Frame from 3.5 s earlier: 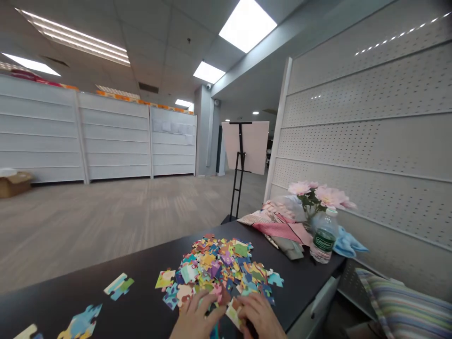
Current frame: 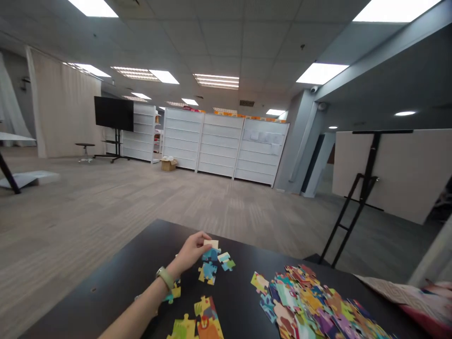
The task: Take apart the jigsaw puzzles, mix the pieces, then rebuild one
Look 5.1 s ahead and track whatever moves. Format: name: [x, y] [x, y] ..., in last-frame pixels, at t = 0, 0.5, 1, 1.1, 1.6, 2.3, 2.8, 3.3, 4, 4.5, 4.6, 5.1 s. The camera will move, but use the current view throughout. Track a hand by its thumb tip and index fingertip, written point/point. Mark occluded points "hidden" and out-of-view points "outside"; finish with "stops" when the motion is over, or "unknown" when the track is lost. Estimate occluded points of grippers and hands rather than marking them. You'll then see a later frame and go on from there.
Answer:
cream and blue elephant-head puzzle piece: [211, 250] [210, 253] [210, 250] [209, 252] [208, 258] [209, 260] [210, 259] [211, 260] [210, 262] [212, 262] stops
blue and yellow elephant-body puzzle piece: [208, 272] [208, 272] [208, 272] [208, 272] [206, 278] [207, 280] [207, 280] [207, 280] [208, 283] [210, 282] [210, 282] [210, 278]
left hand: [214, 246]/[210, 244] [211, 244]/[212, 245] [209, 248]/[211, 244] [207, 250]/[210, 244] [205, 263]/[208, 254] [205, 265]/[210, 264] [205, 262]/[211, 263] [206, 270]/[212, 265] [205, 280]/[212, 268] [206, 283]/[212, 270] [206, 283]/[212, 270] [212, 286]/[222, 265]

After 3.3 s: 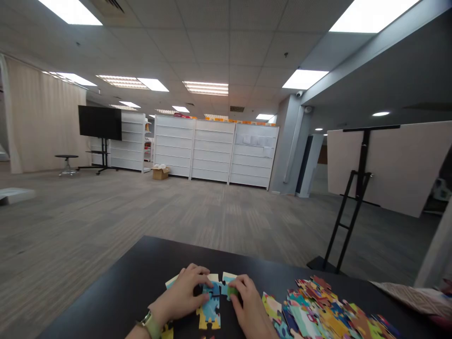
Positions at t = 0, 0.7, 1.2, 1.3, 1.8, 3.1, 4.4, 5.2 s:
blue and yellow elephant-body puzzle piece: [210, 313] [210, 317] [212, 315] [212, 315] [213, 310] [214, 299] stops
cream, teal and red puzzle piece: [171, 283] [171, 283] [171, 283] [171, 283] [171, 283] [175, 288] [200, 276] [199, 275]
left hand: [206, 298]/[213, 291] [207, 314]/[214, 295] [208, 318]/[215, 298] [208, 318]/[214, 297] [215, 322]/[226, 289] [182, 265]/[185, 264] [200, 277]/[202, 270] [194, 262]/[196, 251]
right hand: [237, 292]/[228, 291] [235, 308]/[228, 288] [233, 301]/[225, 296] [234, 302]/[224, 299] [232, 304]/[224, 305] [241, 319]/[229, 322] stops

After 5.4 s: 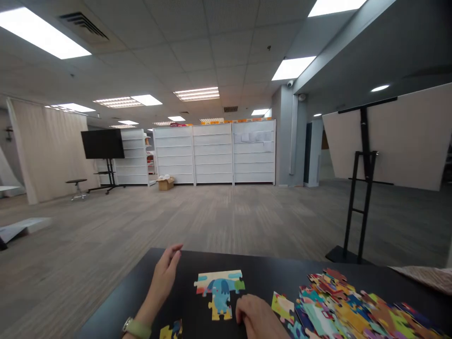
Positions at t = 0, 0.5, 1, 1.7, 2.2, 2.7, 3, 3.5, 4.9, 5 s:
yellow puzzle piece with dark figure: [171, 331] outside [191, 334] [197, 320] [198, 305] [203, 306] [205, 306] [206, 308] [215, 304] [215, 304]
left hand: [180, 250]/[184, 246] outside/[173, 308] outside/[196, 316] [196, 306]/[203, 302] [186, 326]/[206, 284] [191, 319]/[207, 296] [192, 323]/[209, 307] [194, 320]/[213, 306] [210, 245]/[206, 262] [225, 252]/[216, 269]

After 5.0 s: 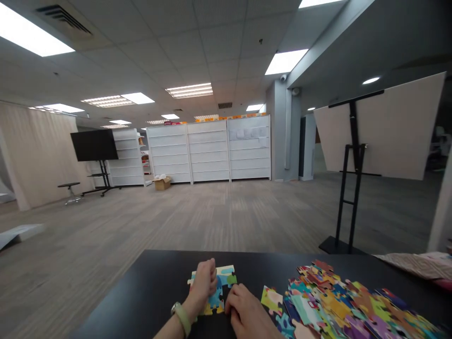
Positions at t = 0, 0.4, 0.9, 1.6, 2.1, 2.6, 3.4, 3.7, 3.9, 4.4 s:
cream, blue and green puzzle piece: [229, 275] [229, 275] [229, 275] hidden hidden hidden [236, 297] [240, 301] [241, 289] [234, 282]
cream and blue elephant-head puzzle piece: [220, 278] [220, 278] [220, 278] [218, 265] [230, 269] [226, 268] [217, 267] [214, 266] [211, 269] [218, 288]
blue and yellow elephant-body puzzle piece: [216, 300] [216, 300] [216, 300] [221, 296] [231, 301] [227, 299] [217, 295] [216, 294] [212, 298] [219, 310]
cream, teal and red puzzle piece: [193, 279] [193, 279] [196, 282] [197, 270] [211, 269] [206, 269] [197, 267] [194, 266] [191, 268] [202, 293]
yellow puzzle piece with dark figure: [206, 307] [206, 307] [196, 306] [199, 303] [212, 304] [207, 302] [193, 299] [192, 299] [189, 303] [195, 312]
left hand: [215, 250]/[207, 266] [192, 250]/[185, 264] [198, 316]/[202, 267] [202, 274]/[201, 257] [208, 288]/[212, 261] [209, 283]/[207, 260] [203, 279]/[206, 267] [200, 280]/[204, 270] [197, 273]/[200, 266] [206, 323]/[215, 301]
right hand: [238, 313]/[226, 315] [239, 310]/[227, 313] [240, 299]/[231, 303] [227, 284]/[226, 279] [231, 279]/[229, 287] [235, 273]/[230, 273] [245, 312]/[231, 295] [248, 322]/[233, 273] [245, 306]/[231, 286] [233, 306]/[225, 276]

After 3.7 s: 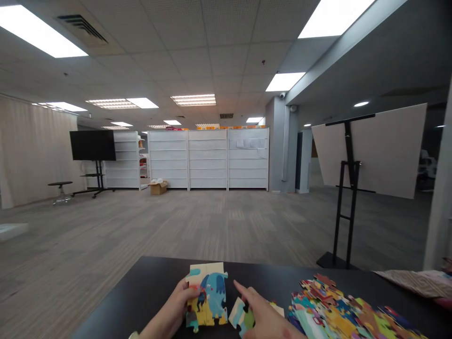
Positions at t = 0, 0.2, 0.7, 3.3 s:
cream, blue and green puzzle piece: [242, 316] [243, 304] [235, 296] [233, 297]
cream and blue elephant-head puzzle piece: [215, 277] [212, 281] [219, 302] [215, 300]
blue and yellow elephant-body puzzle piece: [217, 308] [213, 313] [219, 326] [215, 333]
cream, teal and red puzzle piece: [196, 276] [194, 278] [203, 306] [199, 299]
yellow puzzle piece with dark figure: [198, 310] [194, 315] [199, 325] hidden
left hand: [202, 291]/[205, 281] [199, 284]/[201, 276] outside/[216, 315] unknown
right hand: outside/[235, 286] [247, 322]/[234, 300] [236, 322]/[227, 288] outside/[211, 322]

